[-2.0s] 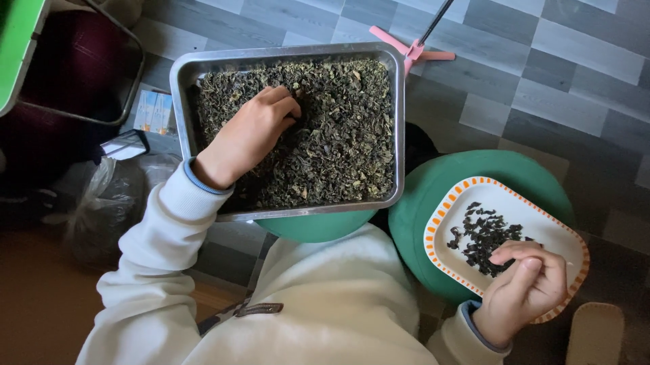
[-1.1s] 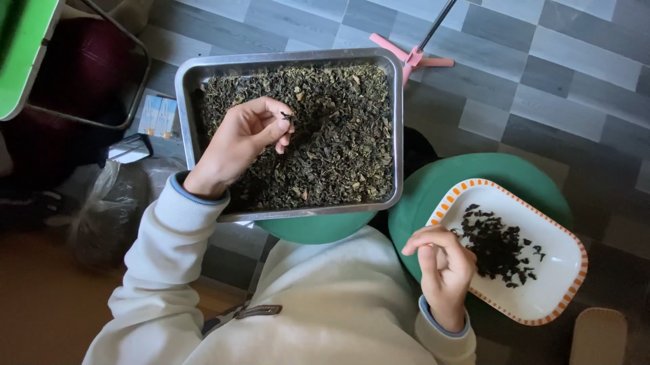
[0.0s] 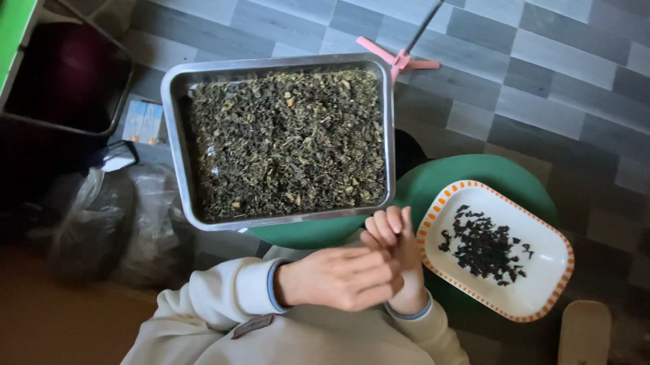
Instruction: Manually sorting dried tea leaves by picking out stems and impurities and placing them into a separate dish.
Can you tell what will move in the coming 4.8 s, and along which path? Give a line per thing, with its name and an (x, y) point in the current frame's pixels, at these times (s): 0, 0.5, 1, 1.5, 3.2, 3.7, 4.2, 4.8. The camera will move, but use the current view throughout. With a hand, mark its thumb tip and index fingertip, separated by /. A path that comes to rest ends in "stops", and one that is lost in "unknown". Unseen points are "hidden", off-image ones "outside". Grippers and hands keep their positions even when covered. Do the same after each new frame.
left hand: (392, 282)/(383, 285) (299, 206)/(303, 206) (257, 136)/(280, 124) (263, 138)/(270, 137) (296, 165)/(299, 169) (302, 176)/(306, 177) (298, 176)/(301, 173) (302, 190)/(303, 192)
right hand: (408, 205)/(398, 232) (517, 247)/(490, 270) (527, 240)/(505, 234) (510, 237)/(491, 236) unknown

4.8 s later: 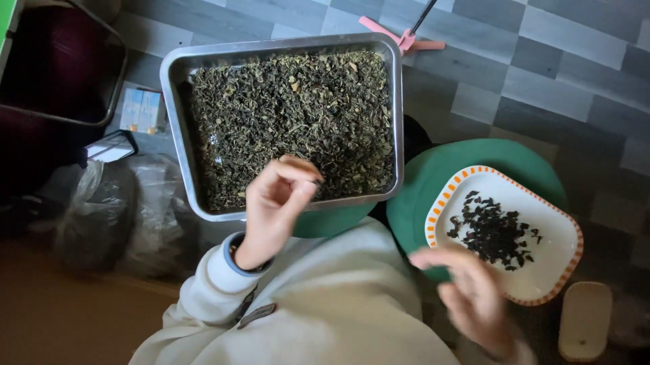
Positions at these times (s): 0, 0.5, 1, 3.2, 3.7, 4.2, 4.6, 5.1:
small dark tea fragment: hidden hidden hidden (311, 176) (318, 180) (319, 183) (353, 195) hidden
left hand: (312, 184)/(313, 186) (377, 221)/(378, 214) (277, 121)/(275, 123) (313, 177)/(316, 171) (322, 180)/(324, 174) (323, 186)/(322, 178) (349, 201)/(342, 186) (380, 227)/(390, 214)
right hand: (442, 288)/(422, 256) (386, 208)/(365, 198) (523, 233)/(506, 249) unknown

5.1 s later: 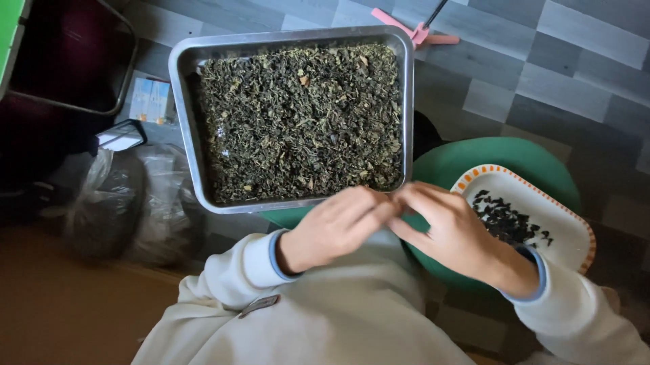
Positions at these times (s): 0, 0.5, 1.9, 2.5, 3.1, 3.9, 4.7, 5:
left hand: (384, 215)/(394, 203) (325, 179)/(311, 182) (269, 123)/(271, 122) (362, 207)/(372, 200) (266, 139)/(260, 134) (265, 137)/(269, 136) (342, 169)/(342, 166) (340, 168)/(342, 167)
right hand: (388, 215)/(398, 212) (508, 224)/(517, 222) (408, 218)/(410, 213) (361, 202)/(361, 208) (515, 220)/(511, 216) (430, 208)/(427, 205) (355, 173)/(349, 157) (352, 170)/(345, 163)

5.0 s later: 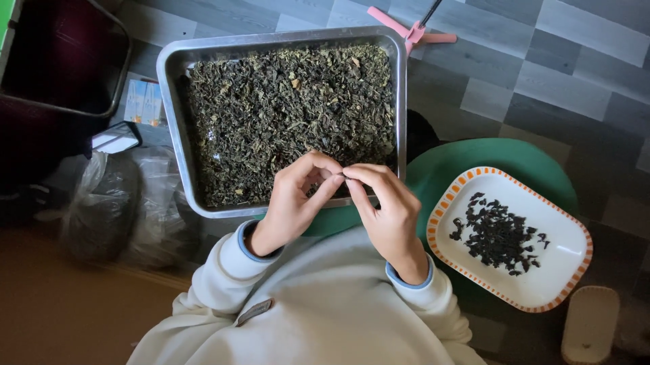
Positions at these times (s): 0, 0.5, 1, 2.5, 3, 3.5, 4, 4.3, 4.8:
small dark tea fragment: (343, 175) (379, 205) (517, 256) hidden hidden hidden hidden hidden hidden
left hand: (340, 175)/(342, 174) (379, 206)/(379, 203) (497, 256)/(499, 256) (329, 193)/(334, 194) (318, 187)/(329, 182) (293, 141)/(301, 140) (324, 130)/(327, 131) (323, 135)/(317, 138) (287, 136)/(282, 142)
right hand: (352, 177)/(345, 170) (383, 206)/(382, 201) (516, 256)/(522, 253) (498, 235)/(495, 237) (496, 233)/(489, 236) (491, 235)/(487, 236) (478, 234)/(473, 236) (461, 233)/(458, 234) (333, 209)/(339, 193)

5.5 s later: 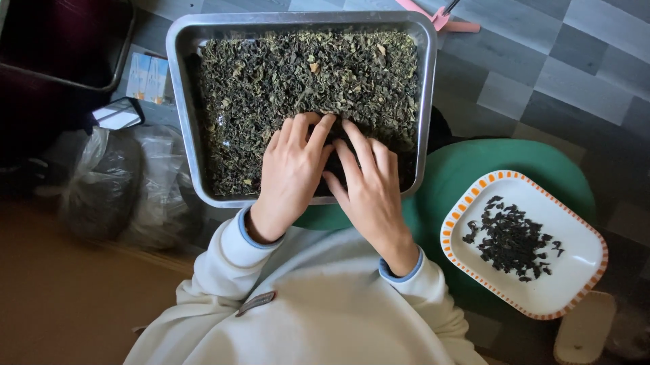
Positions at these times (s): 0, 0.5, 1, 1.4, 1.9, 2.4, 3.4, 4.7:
left hand: (331, 146)/(330, 118) (331, 143)/(337, 125) (334, 143)/(342, 120) (335, 147)/(345, 124) (332, 143)/(338, 119) (337, 148)/(341, 125) (326, 141)/(333, 124) (333, 147)/(341, 126)
right hand: (328, 172)/(338, 143) (328, 178)/(340, 145) (328, 180)/(341, 147) (334, 181)/(349, 145) (340, 182)/(352, 147) (331, 187)/(339, 153) (335, 196)/(348, 156) (333, 193)/(352, 151)

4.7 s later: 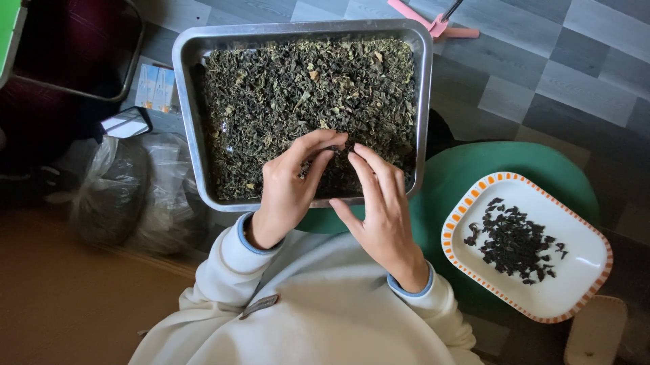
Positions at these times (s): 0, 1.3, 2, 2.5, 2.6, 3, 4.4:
metal tray of dried tea leaves: (304, 115) (304, 115) (300, 122) (302, 140) (304, 146) (307, 150) (313, 141)
white dish with orange-patterned rim: (527, 246) (527, 246) (531, 254) (504, 253) (500, 255) (509, 262) (532, 249)
left hand: (330, 151)/(337, 131) (306, 145)/(303, 126) (200, 105)/(185, 82) (208, 123)/(208, 106) (209, 126)/(210, 113) (211, 131)/(211, 110) (258, 95)/(254, 81)
right hand: (331, 196)/(349, 155) (593, 264)/(565, 272) (582, 271)/(627, 251) (569, 278)/(575, 260) (565, 279)/(571, 263) (580, 283)/(583, 264) (615, 265)/(628, 248)

